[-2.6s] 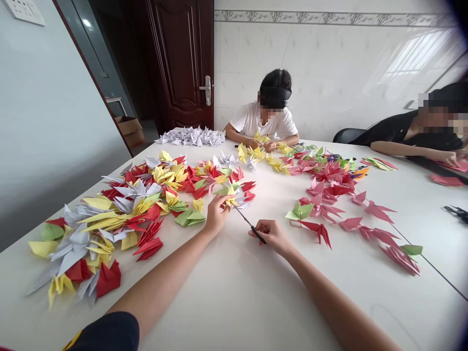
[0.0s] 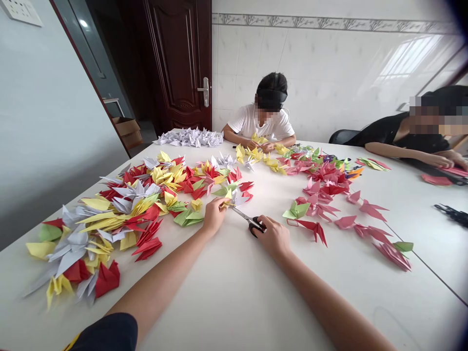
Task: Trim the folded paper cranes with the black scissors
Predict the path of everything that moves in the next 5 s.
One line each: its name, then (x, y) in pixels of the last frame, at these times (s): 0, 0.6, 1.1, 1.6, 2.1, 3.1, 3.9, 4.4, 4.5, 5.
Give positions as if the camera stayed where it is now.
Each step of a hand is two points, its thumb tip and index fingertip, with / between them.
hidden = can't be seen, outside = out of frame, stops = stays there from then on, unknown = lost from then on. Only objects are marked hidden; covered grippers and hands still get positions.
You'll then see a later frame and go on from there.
black-handled scissors: (250, 220) (249, 221) (249, 217) (251, 220) (251, 219) (254, 219) (263, 212) (233, 218) stops
green paper crane: (296, 211) (296, 211) (296, 211) (296, 211) (296, 211) (296, 211) (296, 211) (296, 211) (296, 211) (303, 200)
left hand: (223, 207)/(231, 199) (224, 207)/(231, 200) (227, 204)/(227, 198) (226, 200)/(220, 193) (226, 200)/(222, 197) (215, 190)/(221, 195) (217, 189)/(221, 193) (240, 203)/(241, 212) stops
right hand: (254, 227)/(257, 224) (253, 228)/(256, 225) (254, 225)/(257, 222) (252, 225)/(256, 221) (252, 226)/(256, 222) (256, 224)/(257, 222) (258, 218)/(267, 223) (254, 231)/(254, 221) (271, 231)/(284, 208) (295, 208)/(294, 196)

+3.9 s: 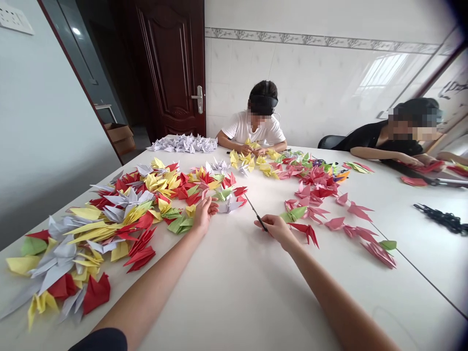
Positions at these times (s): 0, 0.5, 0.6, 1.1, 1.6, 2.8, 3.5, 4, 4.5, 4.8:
black-handled scissors: (257, 216) (228, 223) (226, 221) (226, 222) (226, 223) (228, 224) (227, 226) (224, 227) (249, 230) (260, 214)
green paper crane: (294, 214) (294, 214) (294, 214) (295, 203) (283, 187) stops
bunch of pink paper cranes: (361, 234) (361, 234) (361, 234) (361, 234) (369, 235) (326, 188) (317, 190) (313, 194) stops
left hand: (211, 195)/(216, 199) (235, 208)/(236, 217) (232, 207)/(234, 214) (233, 208)/(234, 215) (232, 208)/(233, 214) (232, 207)/(235, 216) (232, 211)/(234, 218) (225, 208)/(227, 222) (258, 238)/(257, 224) (181, 216)/(179, 215)
right hand: (253, 222)/(262, 228) (248, 236)/(249, 225) (266, 236)/(277, 212) (288, 212)/(287, 200) (316, 222)/(341, 205) (312, 184)/(328, 180) (282, 192)/(280, 184) (239, 239)/(238, 233) (240, 239)/(240, 239) (256, 219)/(257, 223)

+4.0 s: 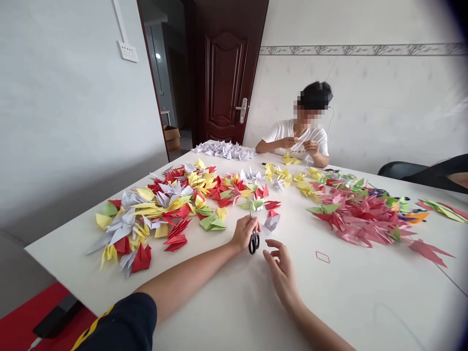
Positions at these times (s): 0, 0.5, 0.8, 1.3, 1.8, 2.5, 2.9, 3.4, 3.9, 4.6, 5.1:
black-handled scissors: (253, 234) (280, 244) (294, 232) (268, 226) (285, 231) (287, 231) (286, 230) (276, 231) (287, 234) (285, 246) (279, 247)
green paper crane: (216, 224) (216, 224) (216, 224) (235, 225) (256, 232) (255, 237) (259, 229) (253, 208) (254, 208) (255, 212) (251, 218)
white paper crane: (272, 222) (272, 222) (272, 222) (271, 223) (299, 224) stops
left hand: (257, 216)/(256, 230) (291, 255)/(290, 241) (216, 212)/(214, 211) (233, 232)/(231, 227) (260, 240)/(251, 239) (247, 235)/(265, 232) (258, 227)/(260, 231) (255, 218)/(253, 217) (249, 215)/(251, 207) (258, 222)/(256, 214) (253, 221)/(254, 212)
right hand: (267, 250)/(266, 244) (268, 251)/(268, 251) (288, 236)/(288, 239) (264, 231)/(264, 229) (277, 236)/(278, 236) (281, 235)/(278, 241) (281, 233)/(280, 238) (272, 237)/(274, 243) (286, 240)/(287, 248) (287, 253)/(289, 254) (283, 257)/(287, 258)

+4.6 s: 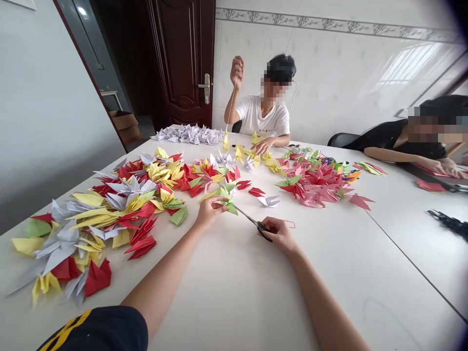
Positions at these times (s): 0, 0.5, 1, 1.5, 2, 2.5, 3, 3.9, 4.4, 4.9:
left hand: (231, 208)/(229, 201) (226, 208)/(227, 199) (225, 208)/(228, 198) (226, 206)/(225, 197) (229, 207)/(228, 198) (229, 207)/(228, 196) (228, 206)/(228, 196) (224, 199)/(224, 197) (227, 205)/(227, 195) (223, 207)/(230, 196)
right hand: (260, 232)/(262, 232) (257, 236)/(261, 236) (254, 230)/(254, 234) stops

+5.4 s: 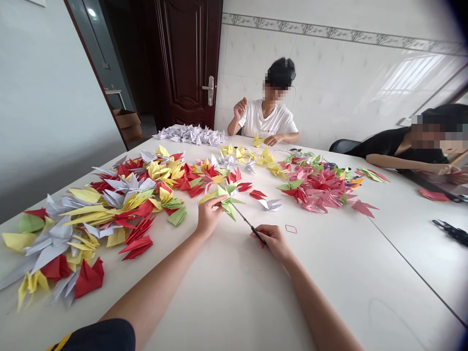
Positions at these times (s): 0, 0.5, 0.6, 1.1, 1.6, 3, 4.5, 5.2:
green paper crane: (229, 204) (228, 203) (228, 203) (227, 203) (228, 202) (225, 202) (226, 203) (222, 192)
left hand: (226, 206)/(227, 196) (229, 205)/(227, 196) (229, 205)/(227, 196) (225, 205)/(227, 197) (223, 205)/(230, 198) (223, 201)/(225, 197) (224, 205)/(230, 197) (221, 196)/(219, 197)
right hand: (254, 233)/(251, 238) (253, 233)/(251, 237) (252, 235)/(251, 237) (252, 236)/(252, 239) (252, 235)/(251, 240) (252, 237)/(250, 241) (249, 234)/(254, 239) (253, 230)/(253, 224)

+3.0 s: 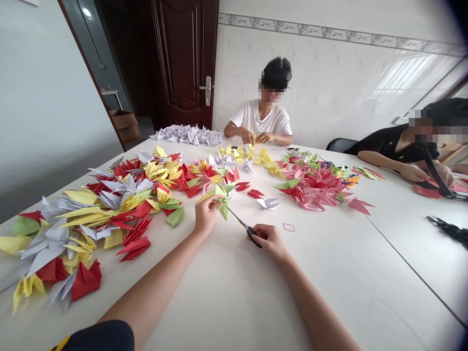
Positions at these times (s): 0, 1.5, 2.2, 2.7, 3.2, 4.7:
green paper crane: (223, 202) (224, 203) (220, 192) (222, 191) (224, 192) (219, 195)
right hand: (250, 236)/(249, 240) (247, 234)/(252, 238) (251, 229)/(251, 223) (251, 230)/(249, 226) stops

